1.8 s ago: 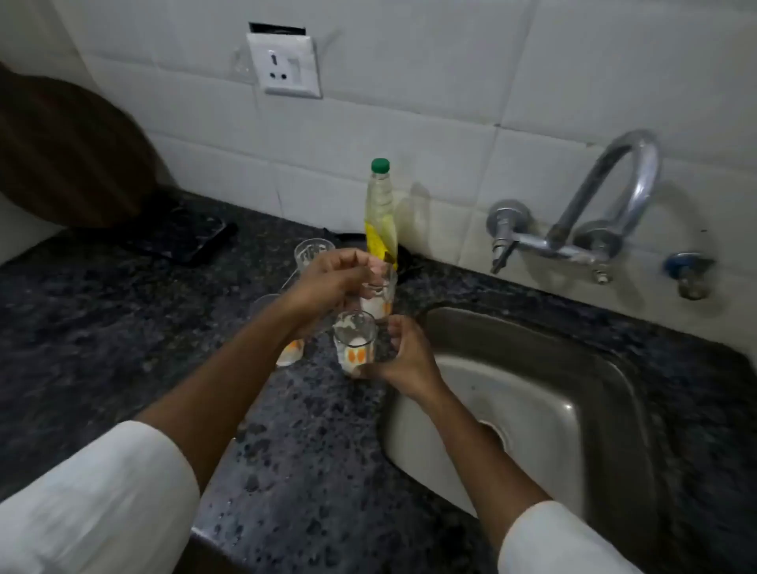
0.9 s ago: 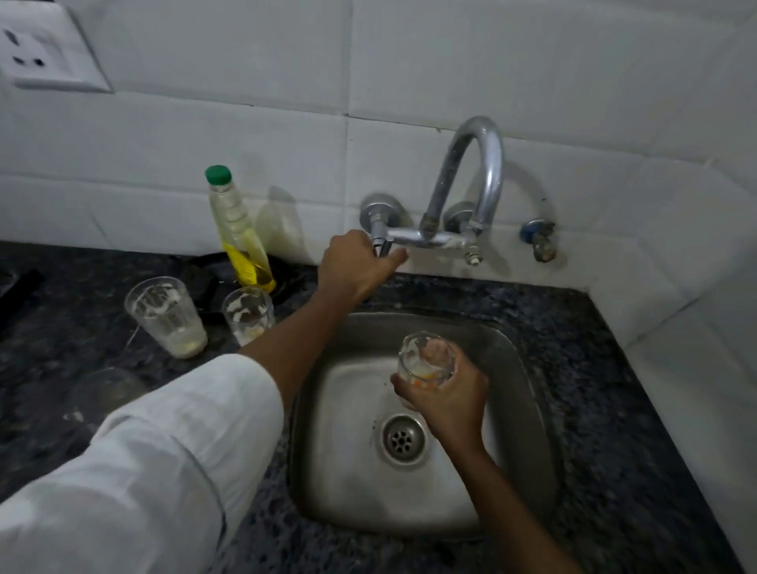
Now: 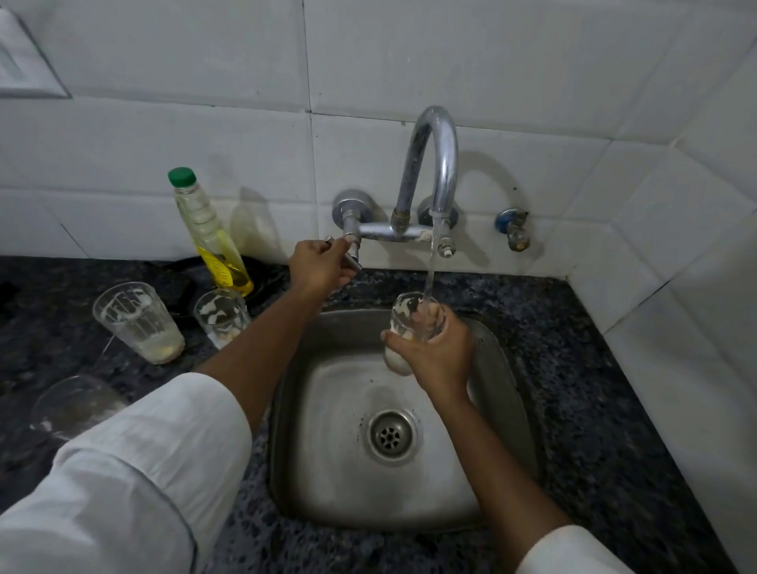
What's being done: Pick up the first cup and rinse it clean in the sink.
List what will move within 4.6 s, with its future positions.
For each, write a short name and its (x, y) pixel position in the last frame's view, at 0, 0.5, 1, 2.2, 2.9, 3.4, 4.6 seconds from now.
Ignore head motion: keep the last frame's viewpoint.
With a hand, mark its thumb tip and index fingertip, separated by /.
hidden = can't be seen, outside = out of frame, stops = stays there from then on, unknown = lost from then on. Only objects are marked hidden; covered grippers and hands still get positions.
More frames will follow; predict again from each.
small clear glass cup: (413, 330) (412, 320) (405, 332) (409, 341) (401, 341) (405, 341) (397, 336)
left hand: (350, 237)/(352, 257) (388, 317)/(427, 324) (395, 311)/(420, 321) (434, 342)/(413, 315) (392, 318)/(418, 330) (399, 306)/(422, 326) (384, 315)/(417, 325)
right hand: (382, 332)/(413, 316) (386, 317)/(418, 303) (390, 349)/(375, 328) (431, 344)/(409, 341) (415, 336)/(410, 335) (412, 357)/(399, 354) (393, 353)/(394, 342)

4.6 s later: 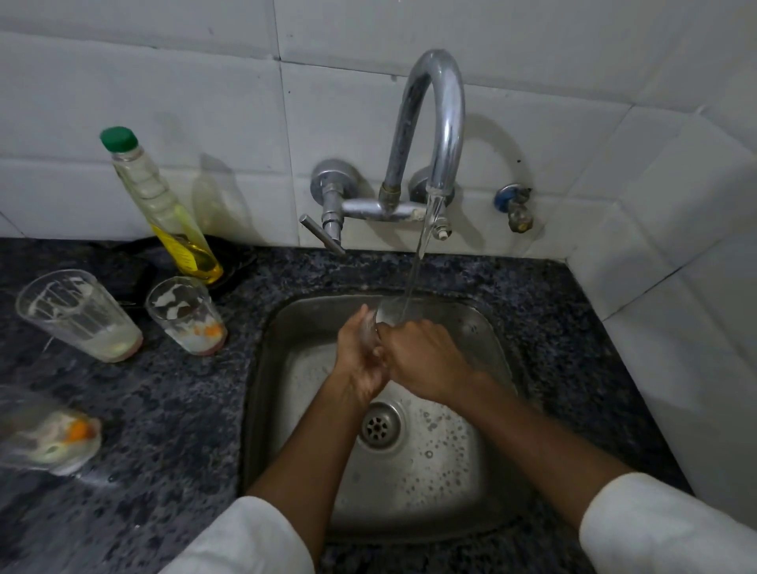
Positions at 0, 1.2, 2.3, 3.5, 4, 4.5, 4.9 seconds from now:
small clear glass cup: (386, 328) (393, 319) (397, 304) (400, 331) (355, 318) (294, 340) (309, 347)
left hand: (371, 304)/(408, 315) (412, 359)/(400, 320) (418, 323)/(398, 310) (411, 354)/(405, 306) (382, 339)/(352, 304) (317, 350)/(287, 313) (332, 353)/(309, 315)
right hand: (381, 349)/(382, 336) (403, 311)/(405, 332) (399, 291)/(403, 314) (425, 337)/(424, 336) (399, 319)/(385, 315) (324, 204)/(336, 239) (306, 387)/(311, 334)

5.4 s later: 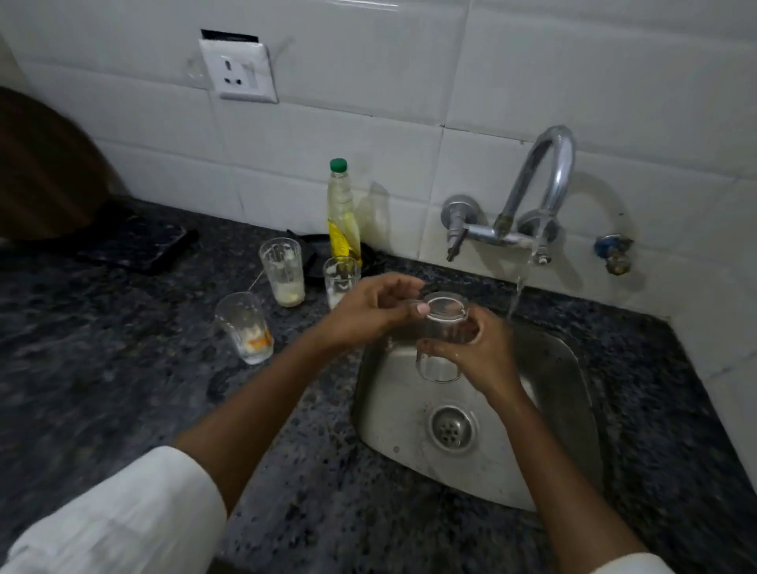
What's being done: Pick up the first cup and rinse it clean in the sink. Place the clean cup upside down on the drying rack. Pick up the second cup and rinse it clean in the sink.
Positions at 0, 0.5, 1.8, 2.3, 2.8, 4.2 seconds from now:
small clear glass cup: (442, 336) (157, 202) (87, 216) (89, 224) (89, 224) hidden
tall clear glass cup: (245, 328) (245, 328) (245, 328) (245, 328) (249, 329) (514, 351)
left hand: (422, 311)/(422, 289) (108, 234)/(114, 223) (16, 227)/(24, 226) (119, 215)/(126, 210) (197, 261)/(202, 255) (474, 231)/(460, 247)
right hand: (415, 345)/(432, 309) (127, 210)/(172, 193) (69, 234)/(101, 210) (140, 200)/(149, 193) (229, 329)/(263, 292) (491, 355)/(521, 338)

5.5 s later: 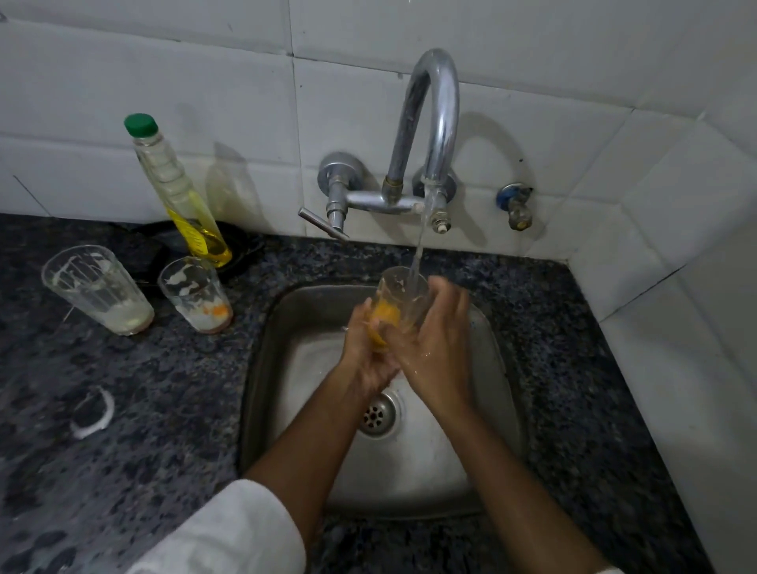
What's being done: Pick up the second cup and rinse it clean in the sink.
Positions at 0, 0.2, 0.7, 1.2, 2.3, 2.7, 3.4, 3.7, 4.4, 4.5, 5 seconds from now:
tall clear glass cup: (397, 308) (402, 320) (375, 317) (382, 323) (392, 329) (386, 324) (379, 325) (382, 324) (375, 316) (382, 315) (395, 312)
left hand: (377, 298)/(413, 304) (391, 290)/(409, 313) (373, 297)/(397, 305) (373, 294)/(406, 314) (374, 298)/(402, 309) (375, 300)/(401, 314) (372, 305)/(404, 310) (374, 311)/(397, 330) (393, 339)/(374, 296) (373, 332)/(380, 310) (409, 348)/(411, 319)
right hand: (384, 317)/(421, 286) (386, 350)/(388, 342) (370, 328)/(357, 320) (370, 337)/(371, 334) (398, 343)/(379, 327) (374, 333)/(361, 328) (369, 326)/(368, 329) (376, 344)/(369, 329) (400, 301)/(382, 307) (404, 299)/(401, 304) (409, 305)/(401, 307)

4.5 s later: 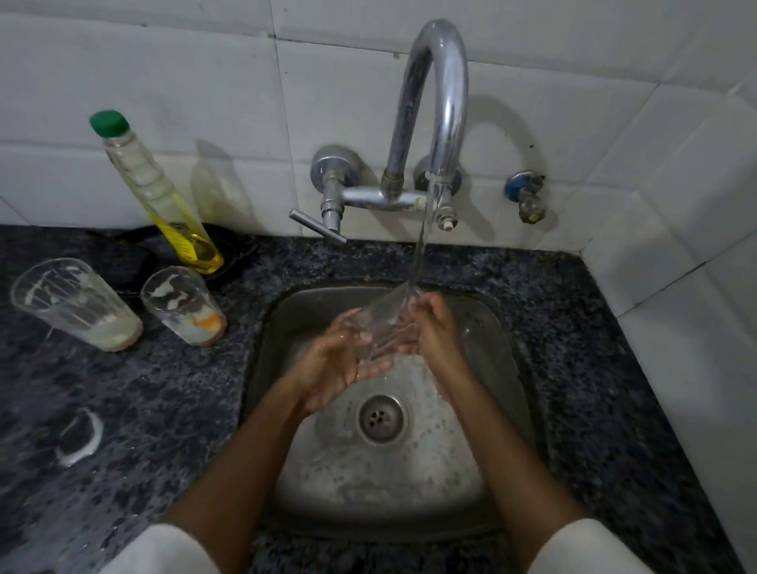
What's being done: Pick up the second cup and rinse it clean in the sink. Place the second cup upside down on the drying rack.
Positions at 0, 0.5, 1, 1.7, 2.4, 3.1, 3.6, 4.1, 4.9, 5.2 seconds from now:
tall clear glass cup: (386, 322) (401, 320) (401, 308) (399, 325) (405, 329) (400, 338) (374, 364) (36, 377) outside outside
left hand: (377, 343)/(383, 316) (416, 358)/(417, 325) (428, 329)/(413, 317) (422, 333)/(421, 316) (397, 368)/(399, 301) (367, 288)/(342, 263) (337, 257)/(323, 196) outside outside outside
right hand: (409, 303)/(406, 309) (415, 312)/(407, 314) (401, 288)/(405, 305) (410, 288)/(412, 308) (417, 304)/(402, 328) (363, 349)/(398, 317) (338, 384)/(372, 343) outside outside outside

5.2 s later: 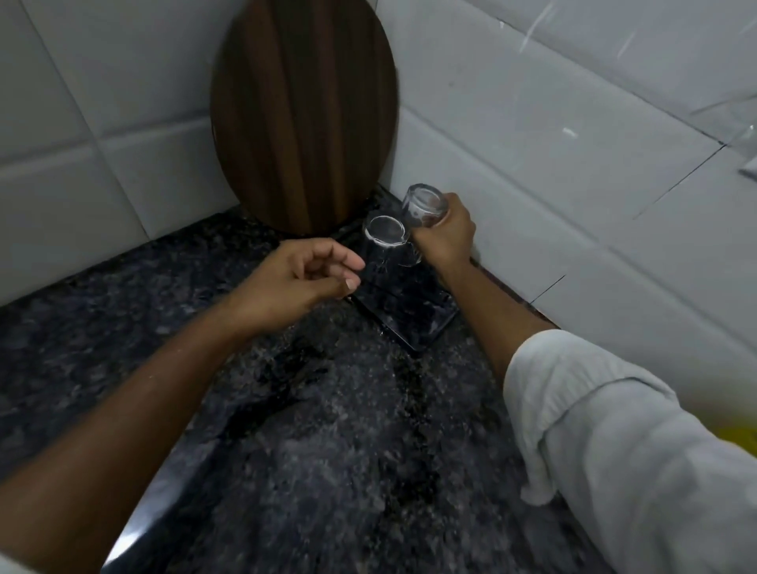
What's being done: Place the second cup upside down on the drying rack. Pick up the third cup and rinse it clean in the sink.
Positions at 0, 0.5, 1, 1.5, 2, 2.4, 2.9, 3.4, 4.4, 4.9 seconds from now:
left hand: (351, 280)/(361, 267) (380, 294)/(390, 280) (637, 473)/(622, 440) outside outside outside outside outside outside outside
right hand: (406, 224)/(425, 208) (404, 262)/(437, 218) (643, 456)/(653, 425) outside outside outside outside outside outside outside

